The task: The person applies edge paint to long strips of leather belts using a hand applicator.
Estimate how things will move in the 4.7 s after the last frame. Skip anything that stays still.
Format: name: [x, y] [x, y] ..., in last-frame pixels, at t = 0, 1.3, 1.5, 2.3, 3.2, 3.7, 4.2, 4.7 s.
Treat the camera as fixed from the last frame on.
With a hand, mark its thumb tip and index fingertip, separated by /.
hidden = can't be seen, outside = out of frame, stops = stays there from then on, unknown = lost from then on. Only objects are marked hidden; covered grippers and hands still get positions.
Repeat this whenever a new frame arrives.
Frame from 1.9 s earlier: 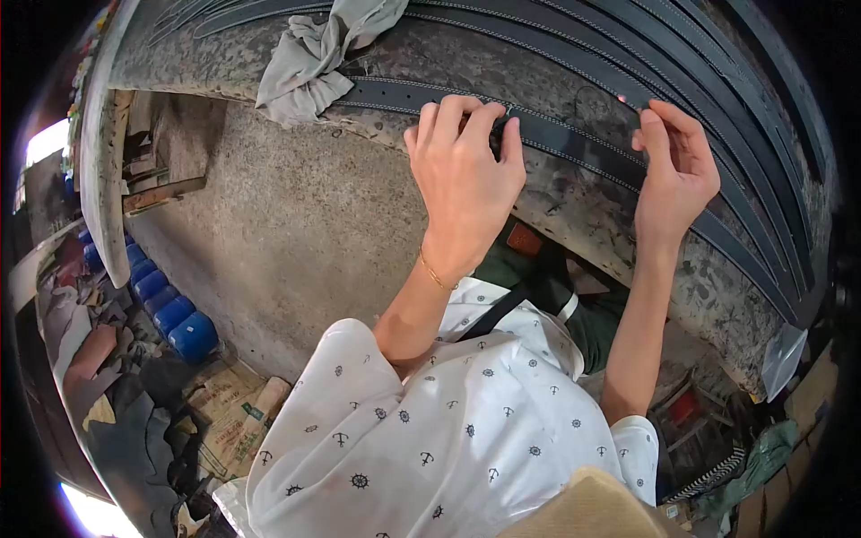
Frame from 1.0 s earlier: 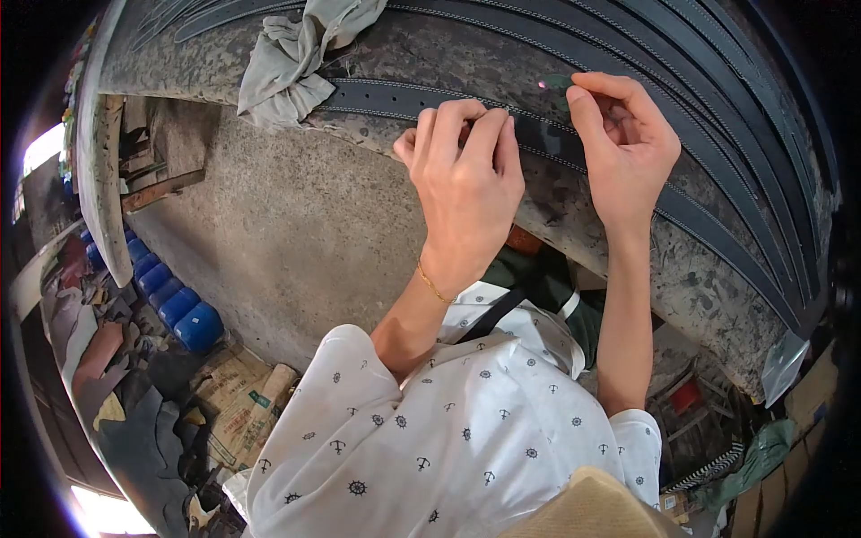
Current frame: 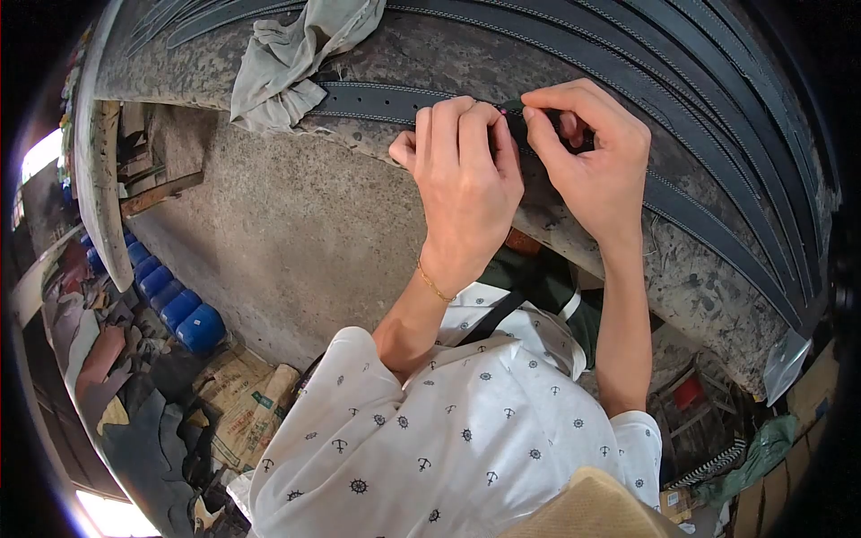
grey cloth rag: [291, 65] [534, 89] [470, 68] [364, 88] [370, 72] stops
small green tool with red tip: [514, 106] [669, 82] [664, 84] [521, 108] [524, 100] stops
left hand: [495, 124]/[494, 113] [544, 168]/[557, 121] [435, 108]/[420, 66] [321, 70]/[247, 59] [313, 60]/[283, 35] stops
right hand: [534, 114]/[534, 98] [675, 96]/[680, 79] [676, 102]/[683, 84] [540, 108]/[536, 91] stops

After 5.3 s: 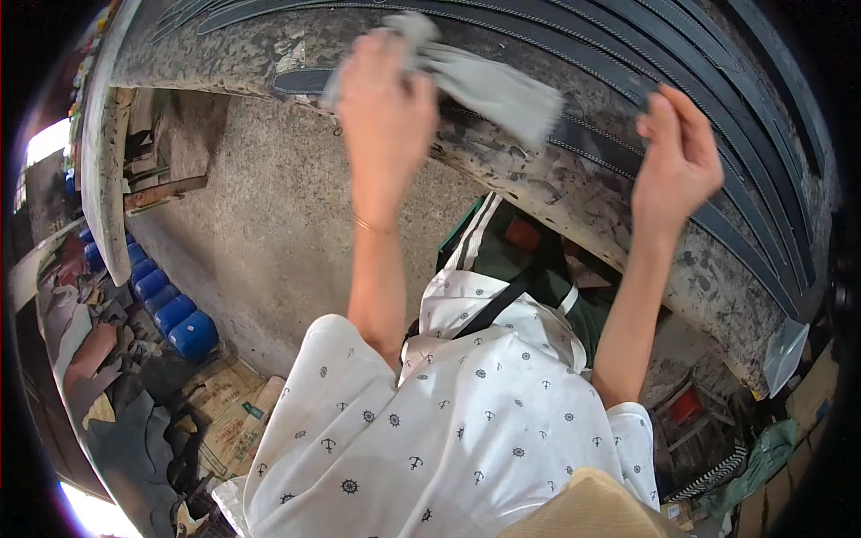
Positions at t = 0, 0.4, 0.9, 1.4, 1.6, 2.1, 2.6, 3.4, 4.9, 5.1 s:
grey cloth rag: [457, 78] [499, 95] [498, 70] [414, 42] [421, 37] [422, 38] [501, 81] [273, 62] [269, 57] [268, 56]
small green tool with red tip: [646, 91] [723, 145] [729, 178] [711, 335] [713, 330] [712, 334] [721, 163] [584, 65] [522, 97] [528, 93]
left hand: [420, 71]/[406, 38] [461, 98]/[460, 60] [465, 87]/[469, 47] [407, 55]/[398, 31] [407, 53]/[398, 29] [413, 55]/[404, 33] [536, 99]/[515, 94] [451, 82]/[459, 63] [311, 43]/[283, 33] [309, 44]/[280, 35]
right hand: [653, 96]/[658, 83] [728, 155]/[733, 141] [735, 190]/[735, 171] [714, 343]/[718, 338] [717, 339]/[715, 345] [715, 337]/[707, 361] [724, 183]/[728, 165] [591, 75]/[593, 58] [533, 97]/[528, 83] [539, 95]/[534, 81]

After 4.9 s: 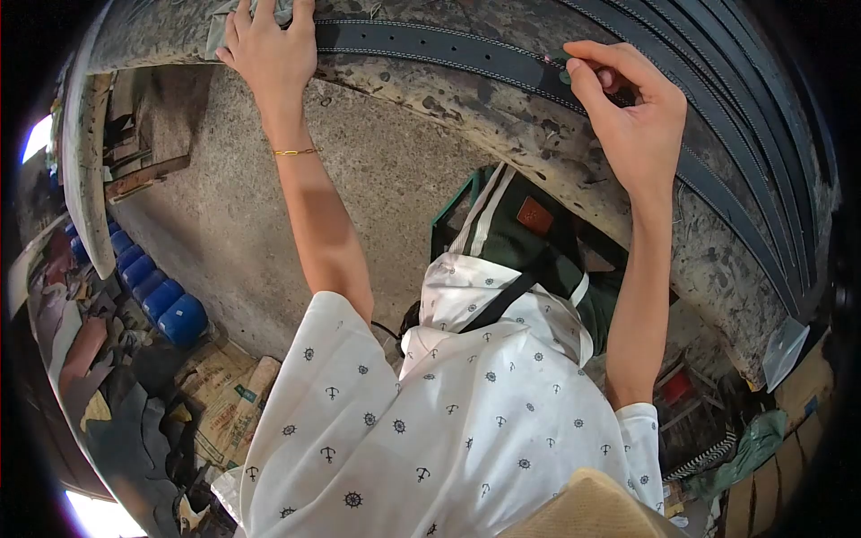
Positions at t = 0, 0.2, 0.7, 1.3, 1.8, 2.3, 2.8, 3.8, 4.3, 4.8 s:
grey cloth rag: [249, 16] [248, 15] [248, 14] [248, 15] [248, 15] [248, 14] [391, 8] [336, 10] [330, 16] outside
small green tool with red tip: [560, 63] [567, 60] [560, 62] [567, 59] [563, 61] [559, 61] [624, 42] [537, 44] [529, 48] [621, 15]
left hand: outside outside outside outside outside outside [367, 26]/outside outside outside [509, 61]/[506, 16]
right hand: [574, 65]/[568, 48] [579, 64]/[574, 47] [576, 62]/[572, 47] [578, 63]/[574, 45] [579, 61]/[574, 44] [576, 67]/[574, 50] [638, 55]/[639, 39] [551, 44]/[546, 27] [545, 51]/[537, 36] [638, 26]/[637, 8]

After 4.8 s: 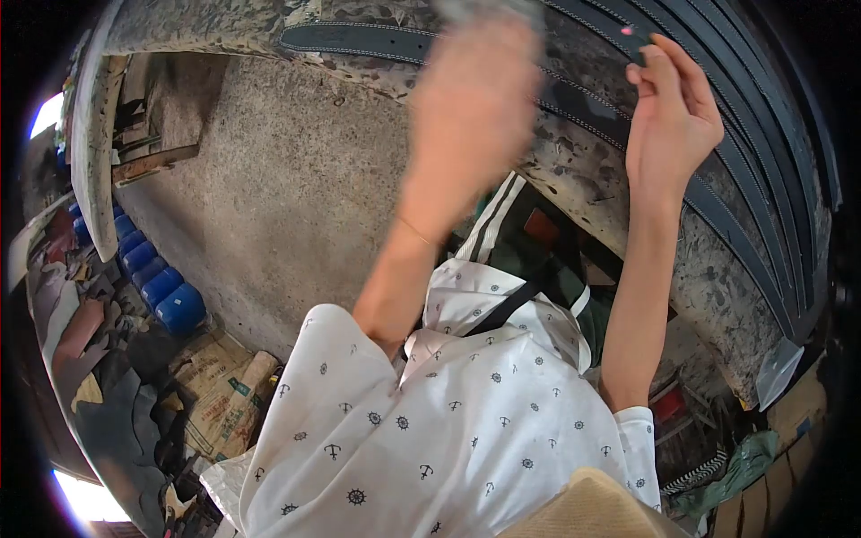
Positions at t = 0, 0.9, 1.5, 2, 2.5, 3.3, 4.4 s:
grey cloth rag: [487, 16] [574, 59] [578, 55] [447, 9] stops
small green tool with red tip: [638, 40] [711, 72] [704, 70] [702, 71] [693, 65] [600, 49] [584, 66]
left hand: [531, 79]/[531, 35] [572, 100]/[575, 85] [574, 81]/[566, 68] [563, 126]/[585, 104] [559, 122]/[584, 90] [559, 101]/[551, 54] [560, 98]/[552, 54]
right hand: [653, 52]/[653, 35] [713, 85]/[711, 70] [709, 82]/[707, 67] [711, 86]/[707, 69] [700, 76]/[696, 58] [613, 54]/[603, 36] [601, 71]/[590, 54]

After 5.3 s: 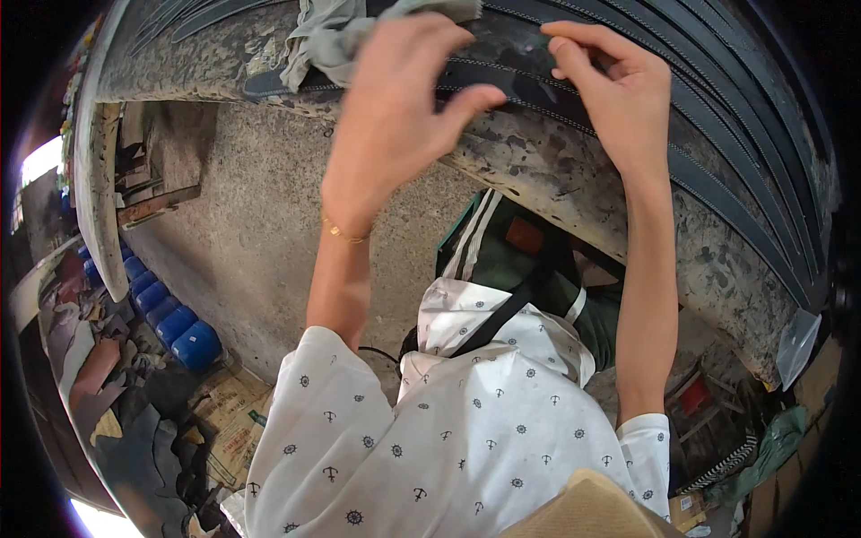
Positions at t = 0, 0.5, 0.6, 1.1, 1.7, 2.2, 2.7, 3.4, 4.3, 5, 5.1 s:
grey cloth rag: [347, 38] [521, 57] [505, 50] [475, 50] [466, 38] [446, 36] [404, 40] [406, 41] [468, 46] [410, 26] [380, 11]
small green tool with red tip: [552, 43] [647, 22] [653, 23] [636, 17] [616, 15] [575, 26] [521, 61] [517, 61] [576, 20] [586, 14] [588, 13]
left hand: [489, 86]/[463, 41] [572, 121]/[560, 68] [549, 108]/[547, 61] [503, 99]/[520, 68] [496, 87]/[513, 70] [482, 75]/[486, 60] [444, 60]/[428, 36] [443, 58]/[428, 38] [497, 86]/[503, 63] [444, 65]/[446, 39] [396, 38]/[388, 15]
right hand: [551, 47]/[540, 33] [665, 37]/[656, 18] [670, 38]/[662, 19] [653, 26]/[645, 10] [636, 28]/[629, 8] [592, 30]/[583, 11] [536, 61]/[524, 46] [535, 64]/[521, 48] [588, 27]/[586, 7] [601, 20]/[590, 6] [603, 20]/[593, 5]

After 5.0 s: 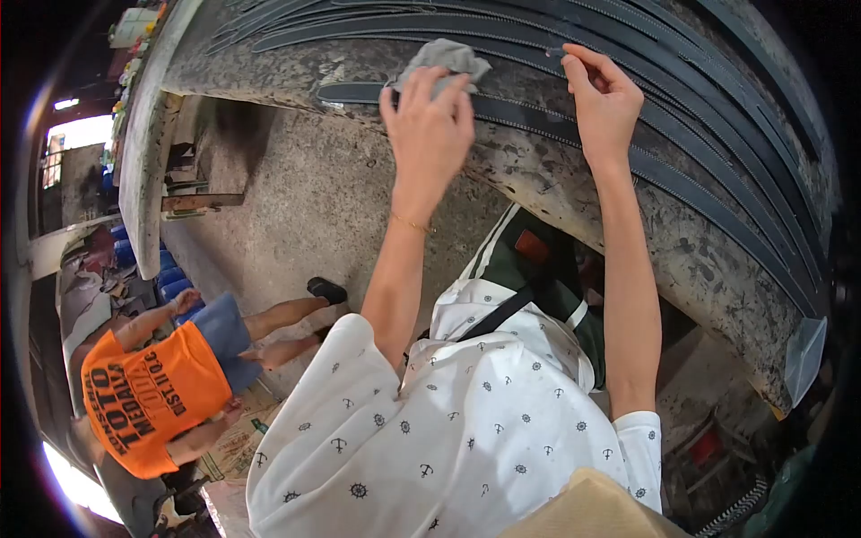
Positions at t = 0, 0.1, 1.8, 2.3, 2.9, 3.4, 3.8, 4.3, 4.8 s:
grey cloth rag: [441, 67] [422, 55] [401, 47] [401, 47] [401, 47] [401, 47] [407, 45] [500, 71] [766, 360]
small green tool with red tip: [557, 54] [559, 53] [746, 325] [736, 337] [726, 350] [736, 369] [739, 350] [744, 366] [729, 422]
left hand: [463, 95]/[465, 78] [431, 75]/[427, 58] unknown
right hand: [566, 57]/[561, 48] [568, 57]/[563, 47] [746, 332]/[750, 320] [735, 338]/[729, 339] [732, 354]/[733, 356] [741, 372]/[729, 382] [744, 356]/[728, 381] [748, 368]/[730, 387] [726, 433]/[733, 425]

